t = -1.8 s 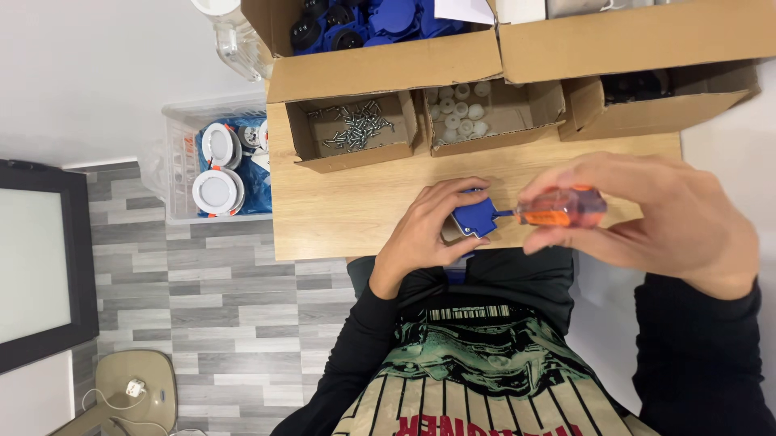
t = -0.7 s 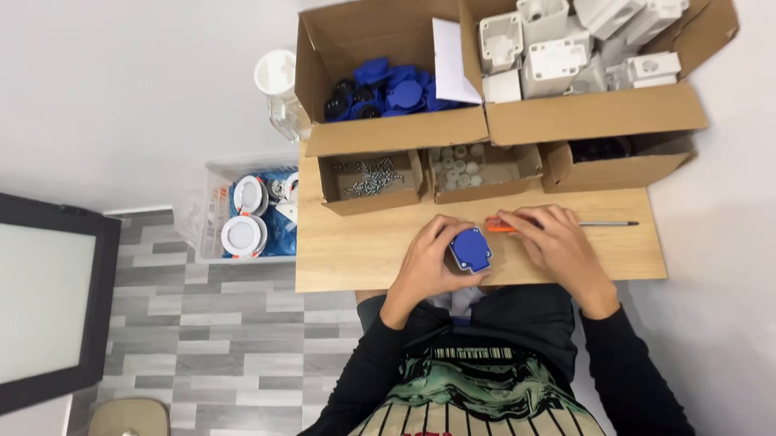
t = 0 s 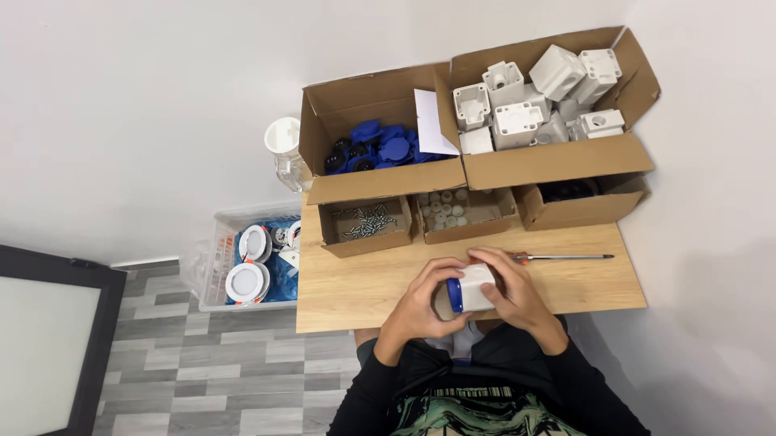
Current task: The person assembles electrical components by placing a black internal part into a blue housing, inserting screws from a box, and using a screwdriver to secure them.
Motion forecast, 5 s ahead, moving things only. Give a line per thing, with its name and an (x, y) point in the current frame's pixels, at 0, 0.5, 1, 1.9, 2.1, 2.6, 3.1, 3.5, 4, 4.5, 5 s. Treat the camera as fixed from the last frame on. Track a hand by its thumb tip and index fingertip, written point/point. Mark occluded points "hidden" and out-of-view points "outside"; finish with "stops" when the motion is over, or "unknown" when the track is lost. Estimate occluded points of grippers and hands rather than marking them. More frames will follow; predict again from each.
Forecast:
assembled white socket with blue lid: (472, 289) (467, 281) (467, 281) (468, 277) (466, 273) (465, 272) (462, 270) (465, 274) stops
left hand: (472, 315)/(466, 274) (473, 302)/(458, 255) (473, 305)/(464, 264) (473, 300)/(461, 250) (468, 293)/(458, 248) (465, 291)/(461, 258) (462, 290)/(450, 252) (462, 292)/(456, 257) (473, 301)/(458, 256) (466, 295)/(455, 253) (469, 299)/(463, 263)
right hand: (480, 282)/(469, 254) (475, 293)/(473, 257) (481, 285)/(471, 255) (477, 291)/(476, 247) (474, 294)/(474, 256) (483, 285)/(480, 241) (477, 300)/(480, 245) (481, 285)/(476, 247) (476, 298)/(481, 241) (475, 294)/(472, 259) (486, 276)/(482, 238)

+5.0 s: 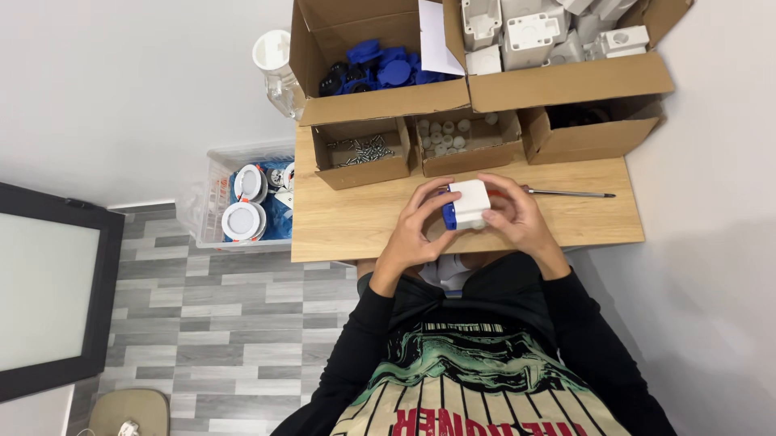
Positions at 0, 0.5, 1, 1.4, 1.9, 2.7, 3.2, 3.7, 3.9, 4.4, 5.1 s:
assembled white socket with blue lid: (467, 205) (464, 204) (464, 200) (463, 197) (464, 194) (458, 193) (427, 200) (265, 194) (227, 177) (293, 219) hidden
left hand: (464, 230)/(460, 192) (467, 226)/(458, 186) (463, 221)/(449, 177) (462, 216)/(454, 179) (464, 208)/(452, 168) (462, 212)/(450, 171) (432, 226)/(416, 190) (280, 209)/(243, 182) (244, 180)/(210, 168) (298, 213)/(292, 210) (254, 103)/(245, 91)
right hand: (484, 211)/(483, 172) (477, 220)/(476, 175) (477, 223)/(476, 183) (484, 215)/(479, 179) (474, 221)/(480, 178) (472, 223)/(473, 177) (472, 225)/(473, 179) (463, 222)/(454, 193) (459, 221)/(452, 199) (452, 222)/(444, 207) (454, 225)/(446, 211)

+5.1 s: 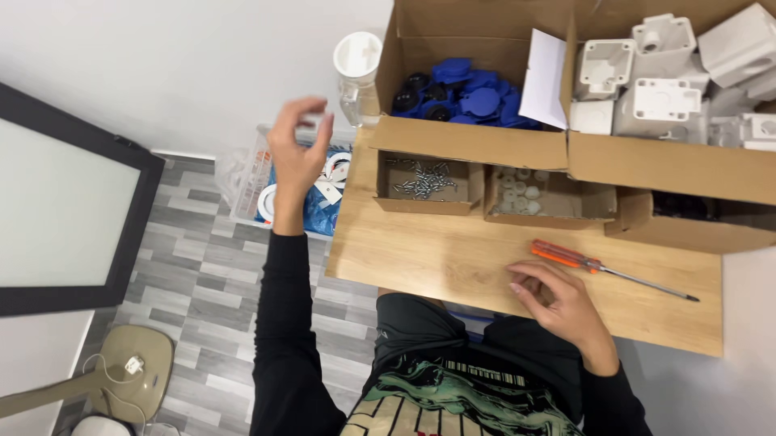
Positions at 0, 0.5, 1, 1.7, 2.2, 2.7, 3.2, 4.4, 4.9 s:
blue socket cover with black insert: hidden (470, 74) (478, 47) (503, 279) (522, 277) (520, 282) (526, 278) stops
thin black gasket: hidden hidden hidden hidden hidden (706, 209) (576, 279) (522, 277) (520, 278)
left hand: (331, 113)/(324, 100) (482, 83)/(486, 52) (492, 55)/(494, 28) (521, 302)/(522, 268) (527, 299)/(531, 259) (535, 311)/(519, 258) (525, 299)/(518, 264) (512, 282)/(517, 286) (512, 283)/(513, 288)
right hand: (513, 288)/(508, 271) (519, 292)/(516, 275) (540, 290)/(535, 279) (693, 195)/(704, 208) (658, 190)/(682, 200) (710, 205)/(707, 205) (599, 282)/(601, 276) (538, 292)/(534, 293) (534, 292)/(533, 294)

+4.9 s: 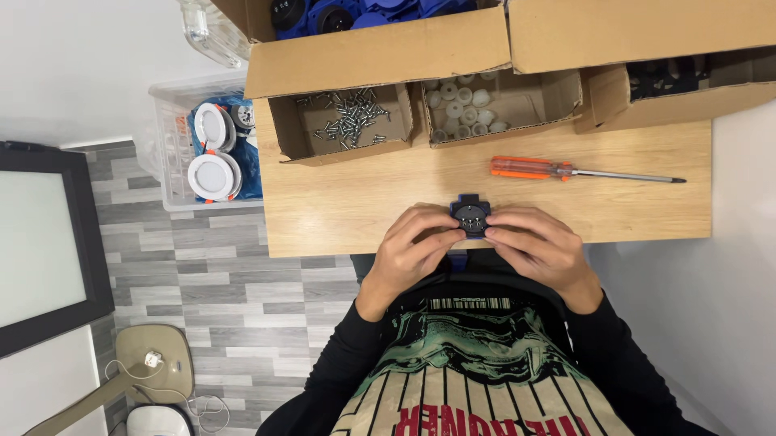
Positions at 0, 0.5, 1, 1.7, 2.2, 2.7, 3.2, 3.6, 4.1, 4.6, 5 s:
left hand: (461, 229)/(464, 234) (460, 228)/(464, 232) (464, 232)/(465, 234) (465, 234)/(466, 232) (468, 235)/(465, 227) (471, 237)/(461, 220) (474, 237)/(463, 222) (472, 237)/(464, 230) (465, 238)/(461, 237) (459, 243)/(463, 244) (478, 254)/(459, 225)
right hand: (490, 230)/(488, 234) (488, 229)/(486, 231) (487, 226)/(485, 229) (487, 226)/(487, 229) (488, 228)/(488, 231) (488, 229)/(488, 233) (488, 226)/(489, 230) (488, 226)/(487, 227) (488, 229)/(489, 230) (495, 235)/(491, 237) (500, 223)/(492, 218)

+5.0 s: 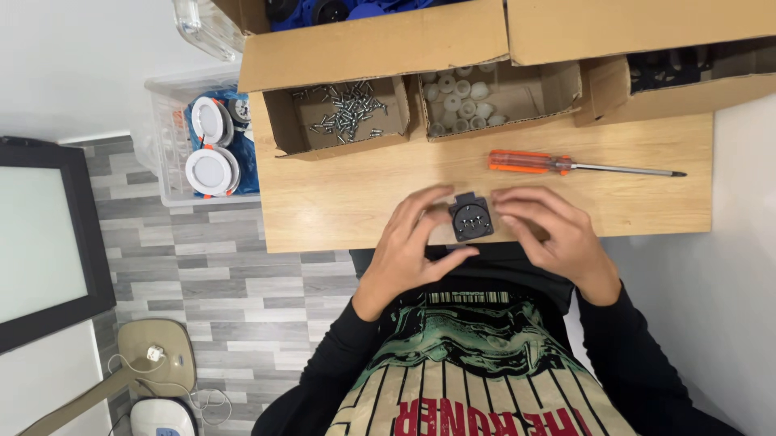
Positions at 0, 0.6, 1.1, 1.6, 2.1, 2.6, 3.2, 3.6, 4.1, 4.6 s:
blue socket cover with black insert: (470, 218) (469, 221) (467, 224) (451, 221) (438, 228) (433, 223) (407, 208) (443, 221) (469, 217) (471, 214)
thin black gasket: (470, 219) (469, 222) (467, 225) (453, 221) (439, 228) (435, 223) (409, 208) hidden hidden hidden
white socket housing: hidden hidden hidden outside outside (662, 55) (498, 215) (472, 210) (480, 217) (479, 213)
left hand: (475, 247)/(456, 218) (473, 237)/(459, 195) (469, 239)/(457, 205) (459, 236)/(442, 198) (448, 245)/(434, 203) (443, 242)/(433, 193) (401, 218)/(397, 170) (460, 251)/(444, 201) (481, 244)/(486, 209) (484, 240)/(484, 211)
right hand: (497, 216)/(489, 211) (485, 204)/(479, 203) (478, 206)/(475, 206) (498, 180)/(499, 169) outside (664, 110)/(733, 9) (490, 243)/(521, 188) (467, 236)/(488, 211) (467, 238)/(487, 170) (468, 237)/(486, 175)

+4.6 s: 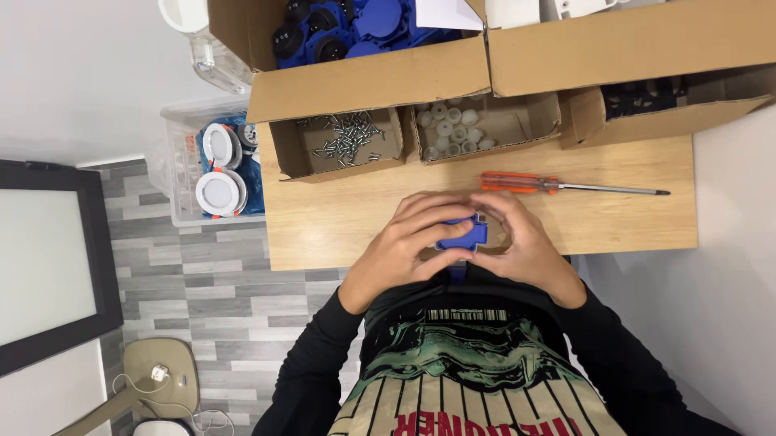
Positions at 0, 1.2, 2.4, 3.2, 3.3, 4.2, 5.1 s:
blue socket cover with black insert: (462, 231) (448, 241) (453, 235) (445, 240) (445, 240) (448, 261) (436, 250)
white socket housing: (470, 230) (452, 236) (453, 235) (450, 240) (450, 240) (454, 242) (434, 250)
small translucent white plug: hidden hidden (508, 229) (483, 236) (483, 237) hidden hidden
left hand: (473, 257)/(473, 229) (470, 253)/(471, 226) (473, 254)/(472, 226) (463, 260)/(459, 229) (463, 260)/(459, 232) (464, 261)/(462, 258) (473, 262)/(455, 234)
right hand: (462, 254)/(477, 195) (443, 132)/(455, 145) (498, 239)/(501, 220) (485, 240)/(479, 232) (485, 242)/(480, 233) (486, 225)/(480, 233) (525, 200)/(529, 173)

